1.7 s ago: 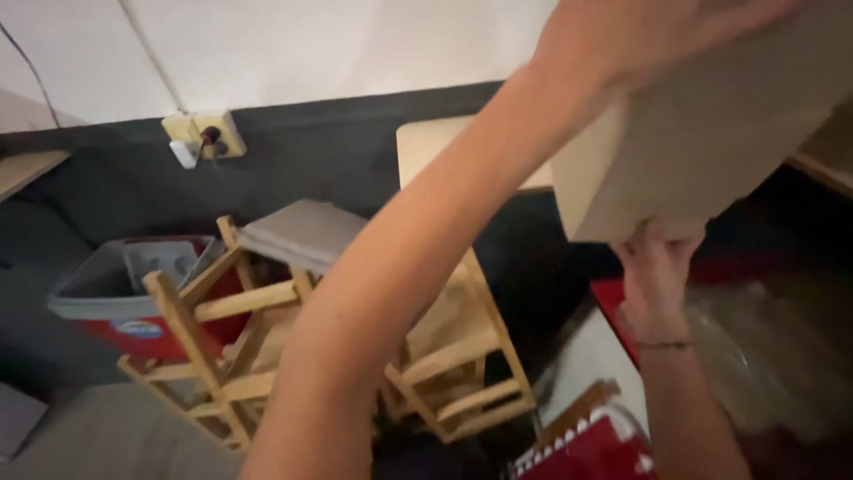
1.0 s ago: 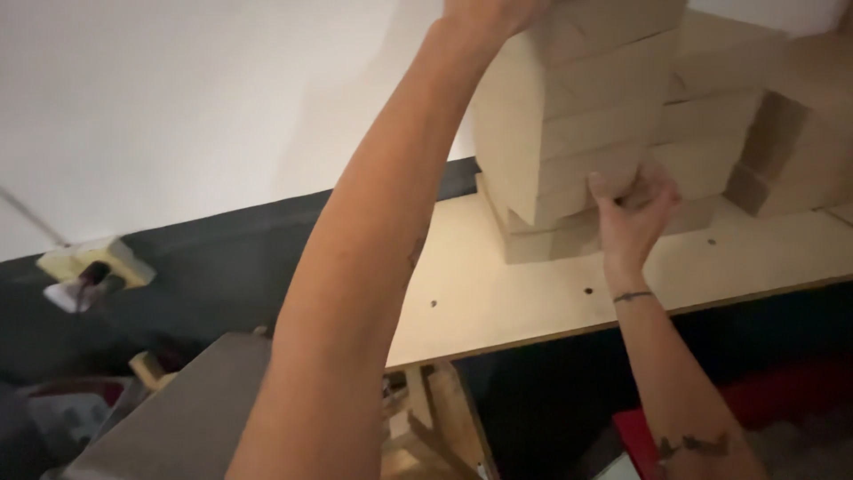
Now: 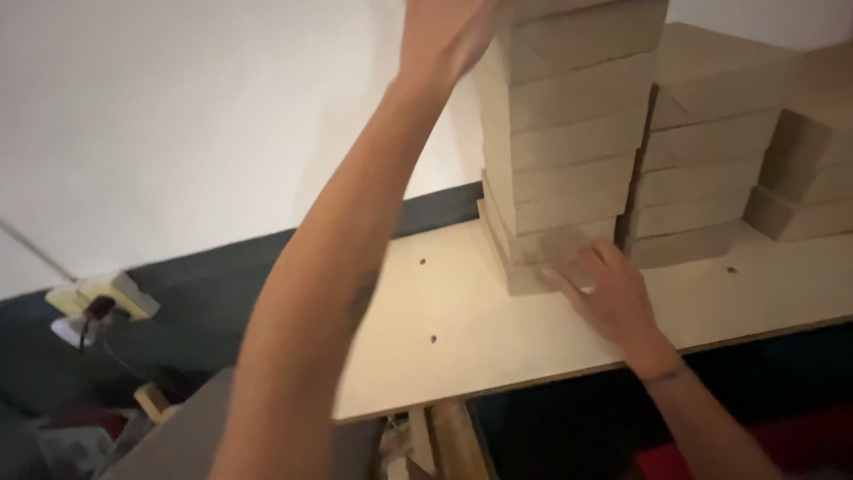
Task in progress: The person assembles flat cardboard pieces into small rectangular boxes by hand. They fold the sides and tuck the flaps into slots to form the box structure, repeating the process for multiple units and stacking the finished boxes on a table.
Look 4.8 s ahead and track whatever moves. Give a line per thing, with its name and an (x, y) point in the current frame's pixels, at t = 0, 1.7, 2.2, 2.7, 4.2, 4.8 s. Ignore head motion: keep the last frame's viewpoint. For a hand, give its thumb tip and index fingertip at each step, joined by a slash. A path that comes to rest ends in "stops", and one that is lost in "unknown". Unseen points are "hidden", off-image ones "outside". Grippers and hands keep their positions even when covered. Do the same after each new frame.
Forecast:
stack of folded cardboard boxes: hidden (561, 110) (542, 125) (558, 120) hidden hidden

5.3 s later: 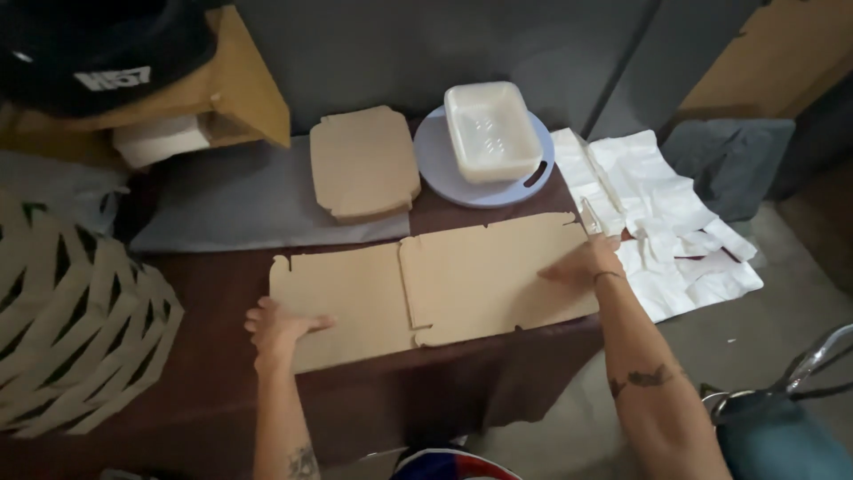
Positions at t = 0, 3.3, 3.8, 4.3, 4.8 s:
stack of flat cardboard blanks: (341, 304) outside outside stops
stack of flat notched cardboard blanks: (500, 277) outside outside outside outside
left hand: (332, 322)/(261, 301) outside outside outside outside

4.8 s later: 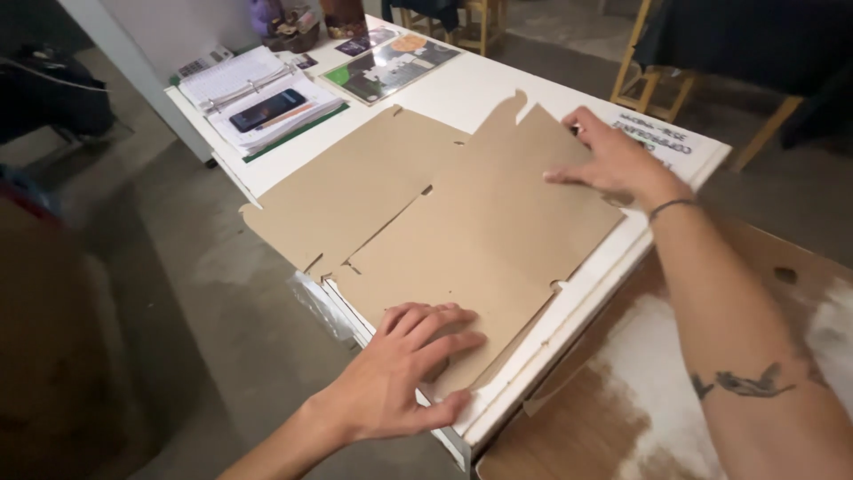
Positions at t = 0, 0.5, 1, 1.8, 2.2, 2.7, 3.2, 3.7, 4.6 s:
stack of flat notched cardboard blanks: (467, 267) (452, 208) stops
foldable cardboard box blank: (480, 240) (685, 393) outside outside outside outside outside outside outside
left hand: (464, 402)/(477, 339) (576, 437)/(604, 415) outside outside/(718, 474) (687, 471)/(687, 446) outside outside outside outside
right hand: (549, 181)/(564, 134) (849, 471)/outside outside outside outside outside outside outside outside

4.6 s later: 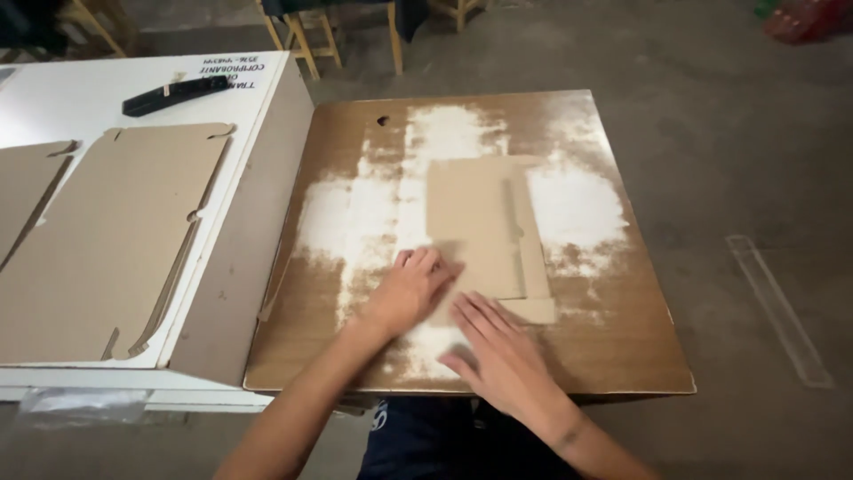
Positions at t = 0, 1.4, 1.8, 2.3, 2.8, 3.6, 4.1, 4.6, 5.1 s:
foldable cardboard box blank: (486, 237) (474, 239) (486, 250) (500, 260) (455, 270) (501, 262) (455, 267) (464, 257) (524, 239)
left hand: (453, 295)/(458, 271) (397, 278)/(382, 250) (410, 265)/(398, 246) (416, 272)/(419, 245) (431, 389)/(426, 329) (426, 333)/(421, 320) (485, 344)/(484, 315) (510, 333)/(516, 312) (482, 341)/(494, 331)
right hand: (446, 357)/(462, 305) (537, 342)/(542, 301) (552, 343)/(554, 304) (424, 320)/(434, 284) (456, 412)/(480, 347) (499, 363)/(504, 339) (501, 377)/(504, 354) (540, 328)/(540, 302) (528, 339)/(540, 320)

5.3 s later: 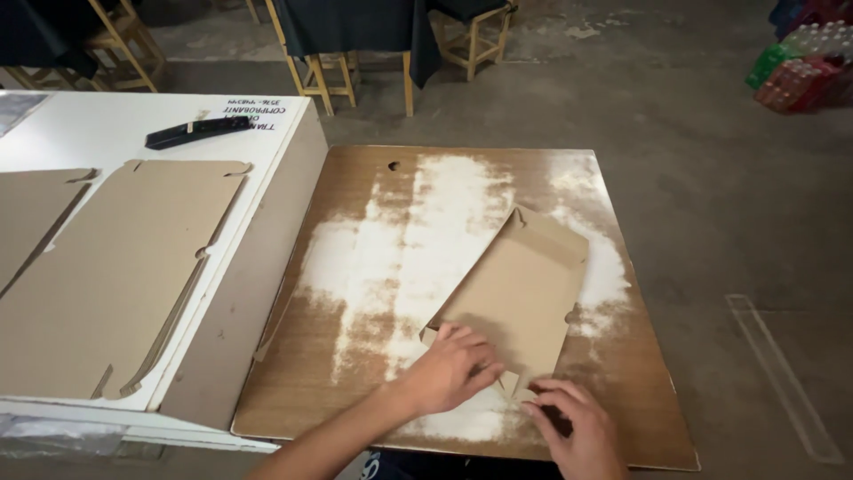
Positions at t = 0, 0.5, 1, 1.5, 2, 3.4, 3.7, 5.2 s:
foldable cardboard box blank: (513, 300) (495, 308) (462, 305) (535, 339) (509, 290) (375, 178) stops
foldable cardboard box blank: hidden hidden hidden hidden hidden hidden (119, 224) (511, 316)
left hand: (500, 374)/(489, 374) (492, 416)/(489, 398) (513, 385)/(506, 377) (458, 440)/(466, 412) (496, 378)/(493, 371) (234, 201)/(166, 155) (219, 191)/(172, 195) (512, 380)/(519, 364)
right hand: (529, 407)/(535, 398) (577, 373)/(568, 349) (542, 410)/(541, 393) (635, 345)/(632, 331) (523, 401)/(523, 381) unknown

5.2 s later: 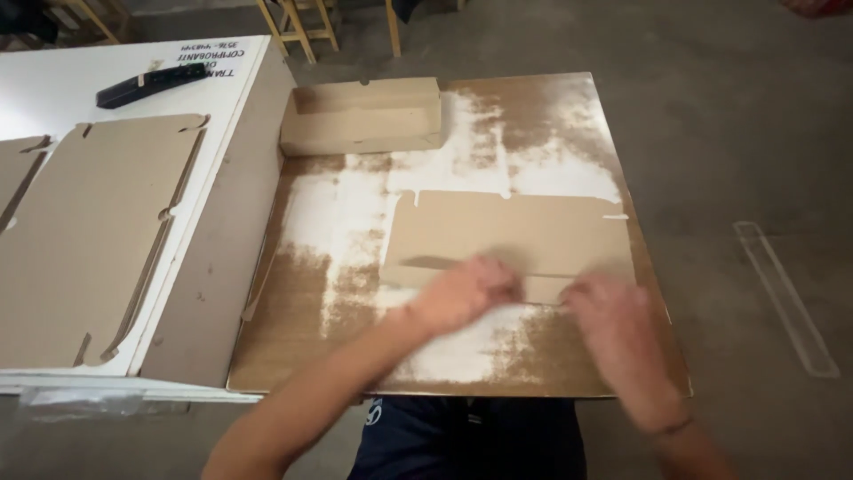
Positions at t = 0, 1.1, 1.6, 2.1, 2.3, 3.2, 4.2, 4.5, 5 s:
foldable cardboard box blank: (507, 247) (514, 244) (482, 266) (483, 242) (490, 243) (501, 265) (456, 282) (466, 274) (487, 278)
left hand: (509, 309)/(515, 294) (425, 279)/(426, 245) (471, 408)/(471, 347) (457, 348)/(460, 330) (440, 338)/(431, 310) (458, 311)/(467, 291) (433, 357)/(451, 330) (387, 317)/(374, 291) (388, 305)/(391, 275)
right hand: (566, 312)/(571, 297) (486, 316)/(497, 287) (490, 398)/(512, 345) (512, 354)/(508, 339) (510, 375)/(509, 338) (438, 394)/(460, 334) (532, 374)/(535, 332) (534, 378)/(536, 333) (577, 350)/(575, 311)

